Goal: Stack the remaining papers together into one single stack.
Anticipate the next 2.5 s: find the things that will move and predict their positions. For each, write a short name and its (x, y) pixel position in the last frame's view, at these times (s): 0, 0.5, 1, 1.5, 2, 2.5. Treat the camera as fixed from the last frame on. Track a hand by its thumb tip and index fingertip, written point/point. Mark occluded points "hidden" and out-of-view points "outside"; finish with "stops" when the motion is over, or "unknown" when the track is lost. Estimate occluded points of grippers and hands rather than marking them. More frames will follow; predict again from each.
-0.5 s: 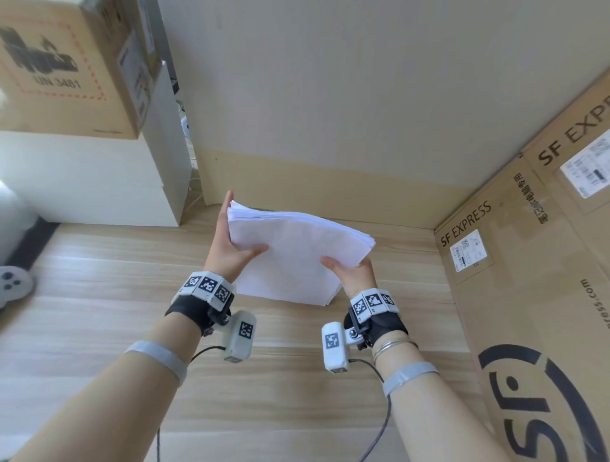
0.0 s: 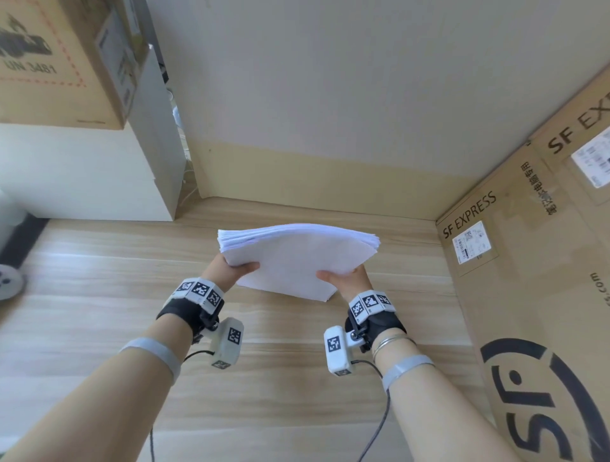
stack of white paper: (296, 259) (297, 256) (299, 258) (299, 250) (308, 274) (313, 263)
left hand: (260, 264)/(254, 248) (257, 265)/(250, 252) (253, 272)/(240, 264) (264, 284)/(252, 283) (279, 299)/(271, 296) (285, 285)/(274, 278)
right hand: (316, 272)/(327, 258) (317, 275)/(325, 265) (315, 276)/(324, 270) (323, 285)/(332, 286) (338, 300)/(344, 299) (344, 289)/(346, 285)

